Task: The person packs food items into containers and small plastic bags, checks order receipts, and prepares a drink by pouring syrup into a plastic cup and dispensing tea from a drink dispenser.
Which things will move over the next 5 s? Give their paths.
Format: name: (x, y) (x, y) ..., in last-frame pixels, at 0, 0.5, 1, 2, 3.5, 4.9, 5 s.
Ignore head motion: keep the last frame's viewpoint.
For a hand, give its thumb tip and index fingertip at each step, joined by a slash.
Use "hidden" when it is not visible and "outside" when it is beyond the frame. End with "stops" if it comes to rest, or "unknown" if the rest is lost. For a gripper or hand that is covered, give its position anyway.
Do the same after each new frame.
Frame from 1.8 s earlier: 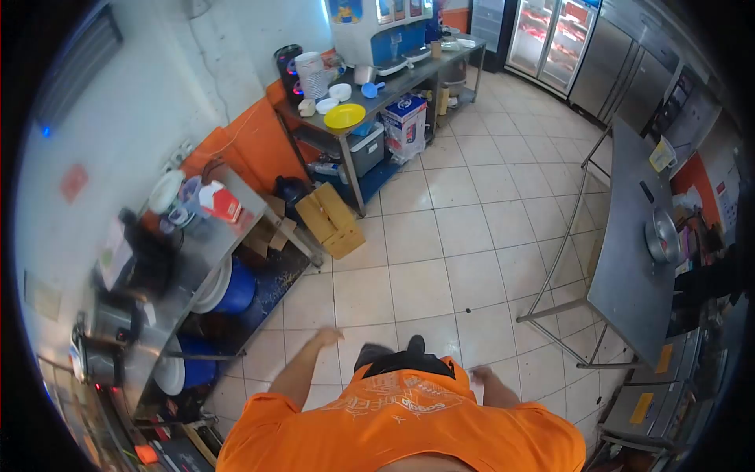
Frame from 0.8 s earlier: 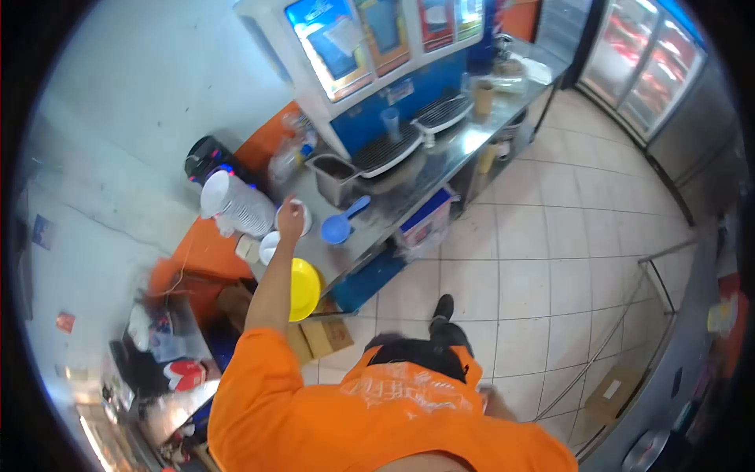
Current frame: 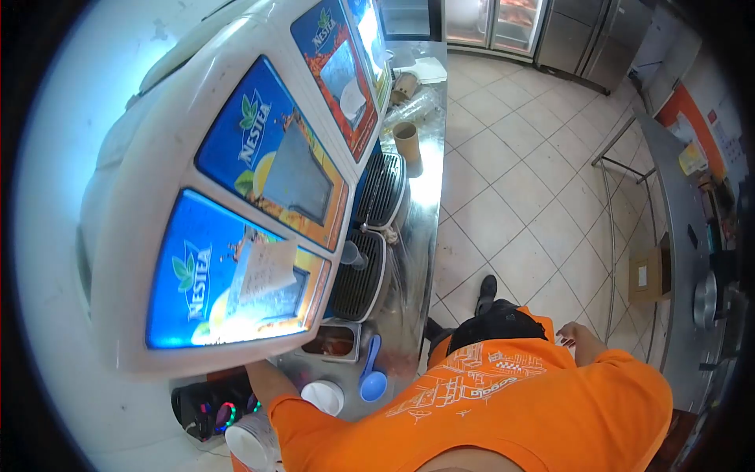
clear plastic drinking cup: hidden (232, 397) (502, 286) (487, 241) (424, 328) (426, 346) (427, 344)
left hand: (240, 319)/(227, 323) (238, 370)/(225, 394) (517, 266)/(466, 293) (496, 234)/(465, 240) (401, 337)/(402, 316) (421, 342)/(410, 352) (422, 339)/(410, 350)
right hand: (555, 329)/(558, 333) (520, 251)/(521, 250) (483, 220)/(486, 220) (527, 222)/(496, 211) (257, 26)/(216, 1) (335, 250)/(326, 239) (330, 254)/(322, 243)

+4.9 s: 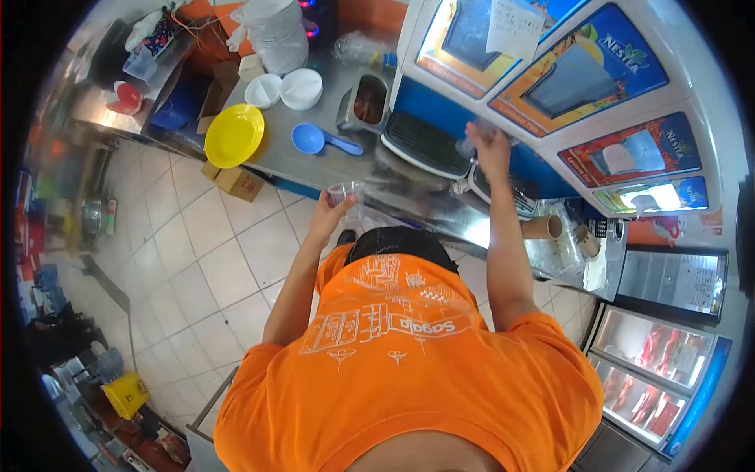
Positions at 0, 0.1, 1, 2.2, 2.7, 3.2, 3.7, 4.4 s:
clear plastic drinking cup: (347, 199) (350, 200) (361, 179) (561, 302) (612, 282) (617, 273) (615, 275) (627, 263)
green syrup bottle with yellow neck: (568, 170) (568, 170) (568, 170) (568, 170) (568, 170) (568, 170) (568, 170) (616, 209)
left hand: (355, 194)/(342, 183) (358, 195)/(343, 184) (372, 193)/(349, 164) (558, 314)/(562, 288) (609, 290)/(612, 272) (610, 281)/(612, 262) (599, 185)/(592, 171) (628, 215)/(625, 204)
right hand: (469, 125)/(477, 121) (465, 119)/(474, 116) (442, 144)/(457, 139) (505, 369)/(502, 368) (550, 366)/(549, 364) (580, 340)/(578, 340) (612, 280)/(623, 268) (623, 264)/(629, 256)

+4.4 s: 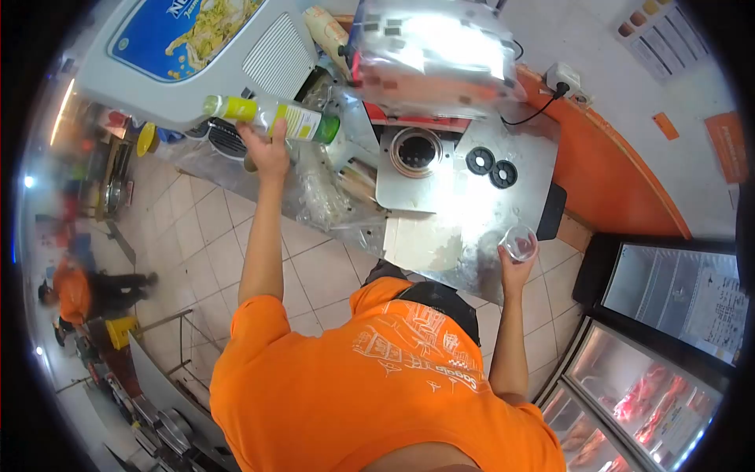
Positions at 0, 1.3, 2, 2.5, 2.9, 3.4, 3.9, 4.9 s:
clear plastic drinking cup: (519, 245) (526, 268) (522, 267) (519, 271) (517, 274) (516, 275) (539, 265) (518, 303)
green syrup bottle with yellow neck: (276, 118) (470, 301) (463, 303) (461, 306) (462, 308) (465, 306) (486, 275) (480, 259)
left hand: (287, 115)/(249, 105) (489, 322)/(499, 285) (483, 325)/(488, 289) (480, 328)/(484, 291) (481, 331)/(484, 294) (483, 330)/(488, 292) (502, 294)/(498, 257) (467, 295)/(458, 243)
right hand: (500, 245)/(528, 231) (520, 282)/(539, 250) (517, 280)/(536, 249) (515, 283)/(533, 252) (513, 286)/(530, 254) (510, 290)/(527, 256) (527, 279)/(549, 248) (498, 301)/(527, 286)

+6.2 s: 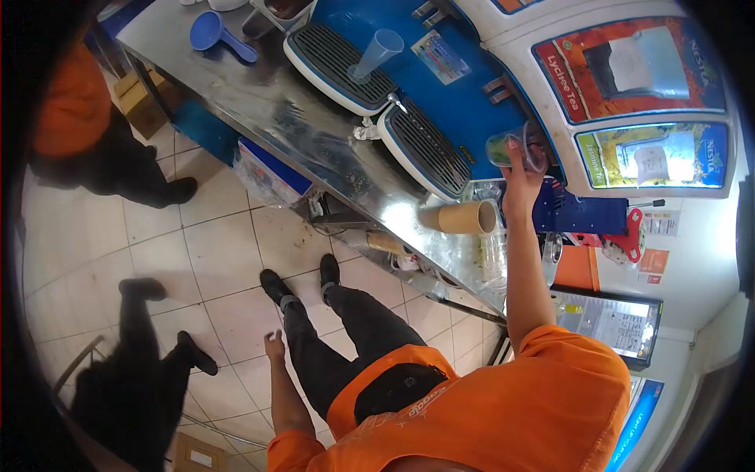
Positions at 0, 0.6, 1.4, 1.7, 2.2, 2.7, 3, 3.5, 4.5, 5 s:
left hand: (278, 327)/(271, 329) (237, 309)/(234, 312) (248, 312)/(245, 314) (252, 316)/(248, 317) stops

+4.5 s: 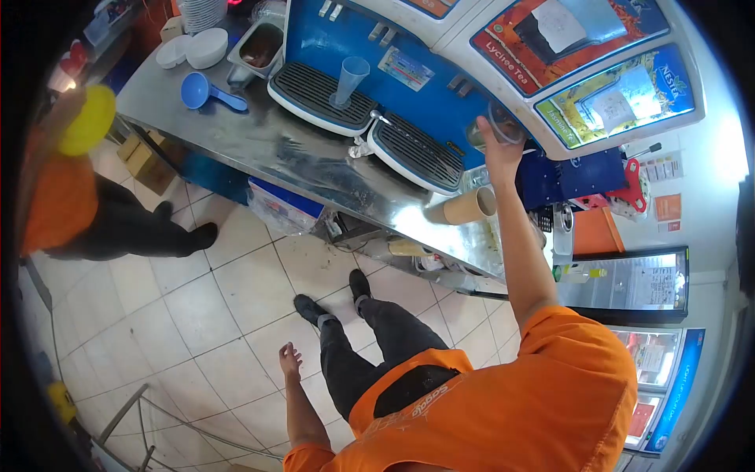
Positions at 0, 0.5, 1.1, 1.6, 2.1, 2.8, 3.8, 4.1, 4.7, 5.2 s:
clear plastic drinking cup: (494, 129) (497, 135) (541, 165) (713, 169) (701, 187) (497, 142) (495, 138) (497, 138) (498, 138) (497, 152)
left hand: (290, 338)/(288, 341) (289, 340)/(288, 343) (268, 351)/(265, 353) (277, 336)/(272, 337) (280, 334)/(274, 334) (283, 358)/(268, 357) (273, 356)/(264, 356) (275, 356)/(265, 355) (285, 348)/(280, 349) (307, 357)/(297, 355)
right hand: (482, 117)/(504, 113) (471, 132)/(509, 124) (555, 189)/(547, 95) unknown

